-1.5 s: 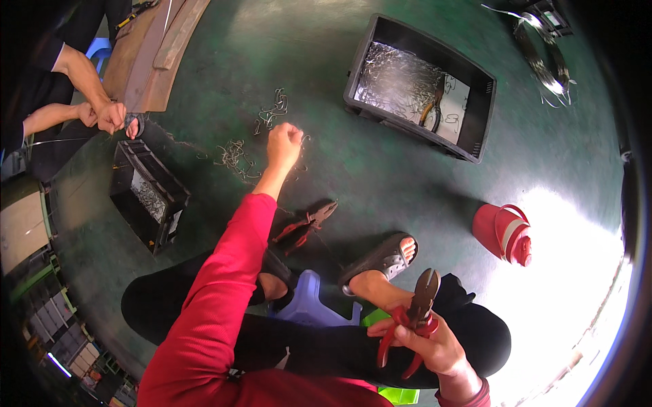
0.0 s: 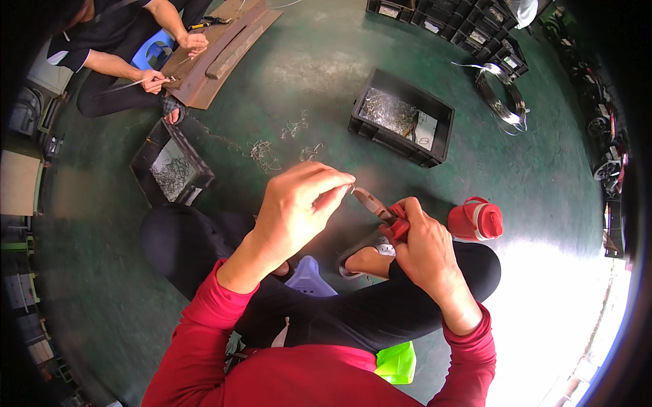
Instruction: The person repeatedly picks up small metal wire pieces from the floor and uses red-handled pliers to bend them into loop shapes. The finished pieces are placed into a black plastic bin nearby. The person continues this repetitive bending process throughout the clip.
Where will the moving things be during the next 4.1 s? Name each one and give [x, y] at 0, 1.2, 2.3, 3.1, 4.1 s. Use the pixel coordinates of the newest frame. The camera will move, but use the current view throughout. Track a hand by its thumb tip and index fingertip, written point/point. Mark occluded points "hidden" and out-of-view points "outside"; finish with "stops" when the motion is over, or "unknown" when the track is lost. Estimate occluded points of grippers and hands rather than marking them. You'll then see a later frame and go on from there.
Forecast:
red-handled cutting pliers: [391, 217] [391, 225] [383, 220] [350, 260] [383, 225]
small bent wire piece: [351, 188] [359, 196] [361, 191] [328, 191] [345, 191]
left hand: [339, 188]/[349, 177] [342, 199]/[362, 190] [344, 201]/[359, 187] [322, 185]/[347, 173] [333, 197]/[337, 197]
right hand: [389, 229]/[401, 213] [376, 239]/[387, 231] [367, 220]/[381, 218] [339, 268]/[321, 274] [372, 241]/[383, 228]

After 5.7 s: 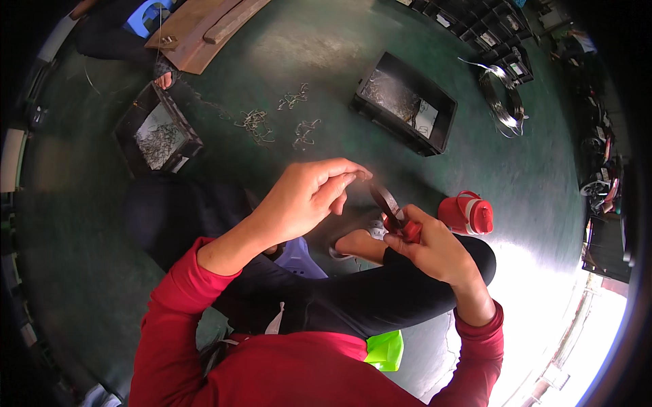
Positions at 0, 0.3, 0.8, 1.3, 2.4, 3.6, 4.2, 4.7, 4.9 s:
red-handled cutting pliers: [396, 217] [398, 217] [401, 218] [397, 214] [399, 228] [417, 194] [429, 208] [420, 207] [419, 208]
small bent wire piece: [365, 178] [368, 183] [372, 186] [372, 188] [376, 202] [366, 163] hidden hidden hidden
left hand: [348, 177]/[366, 176] [356, 182]/[373, 184] [354, 189]/[378, 188] [357, 198]/[372, 191] [359, 206]/[384, 201] [361, 172]/[371, 167] [333, 90]/[327, 86] [312, 124]/[310, 123] [308, 118]/[307, 115]
right hand: [388, 236]/[395, 223] [389, 237]/[395, 226] [387, 234]/[391, 222] [383, 223]/[396, 220] [379, 240]/[387, 231] [410, 209]/[419, 195] [428, 217]/[436, 204] [429, 217]/[430, 200] [428, 217]/[431, 201]

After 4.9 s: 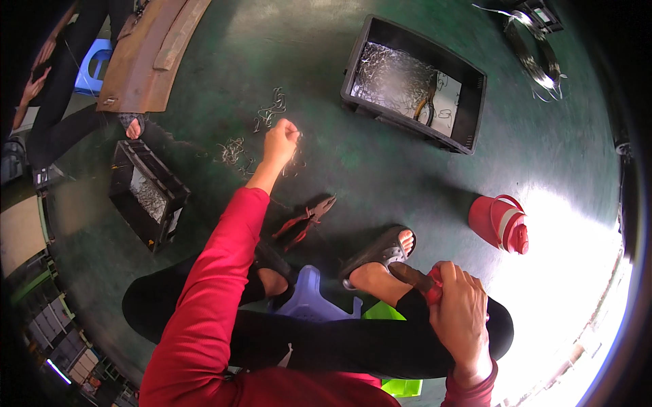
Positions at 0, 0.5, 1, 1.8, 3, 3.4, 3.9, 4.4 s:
red-handled cutting pliers: [425, 284] [402, 287] [349, 347] [345, 371] [372, 333] [378, 319] [380, 311] [375, 303]
small bent wire piece: [300, 135] [302, 151] [294, 333] [295, 354] [333, 322] [337, 313] [341, 303] [342, 296]
left hand: [295, 133]/[293, 129] [296, 152]/[300, 143] [272, 333]/[270, 328] [269, 350]/[267, 356] [303, 344]/[332, 330] [308, 341]/[338, 329] [314, 335]/[325, 323] [312, 332]/[330, 316]
right hand: [435, 294]/[440, 277] [397, 306]/[409, 284] [327, 361]/[321, 335] [325, 390]/[314, 357] [346, 349]/[366, 336] [355, 329]/[374, 321] [357, 313]/[375, 308] [353, 299]/[371, 295]

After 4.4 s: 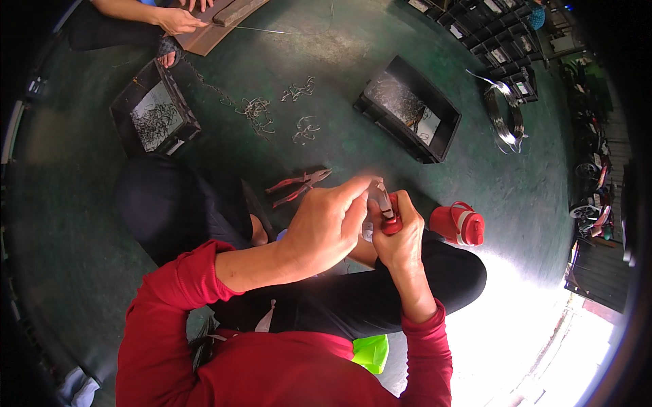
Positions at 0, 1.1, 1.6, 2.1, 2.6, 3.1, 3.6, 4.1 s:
red-handled cutting pliers: [388, 213] [381, 237] [393, 215] [388, 221] [389, 223] [387, 220] [388, 217] [388, 211]
left hand: [362, 194]/[377, 182] [358, 164]/[373, 160] [364, 180]/[382, 174] [358, 180]/[380, 178] [355, 185]/[376, 187] [354, 187]/[370, 187] [355, 188]/[371, 184] [355, 184]/[374, 171]
right hand: [369, 209]/[385, 206] [361, 244]/[353, 247] [371, 232]/[390, 221] [367, 241]/[376, 237] [368, 242]/[376, 238] [363, 234]/[380, 228] [367, 223]/[384, 219] [370, 218]/[382, 213]

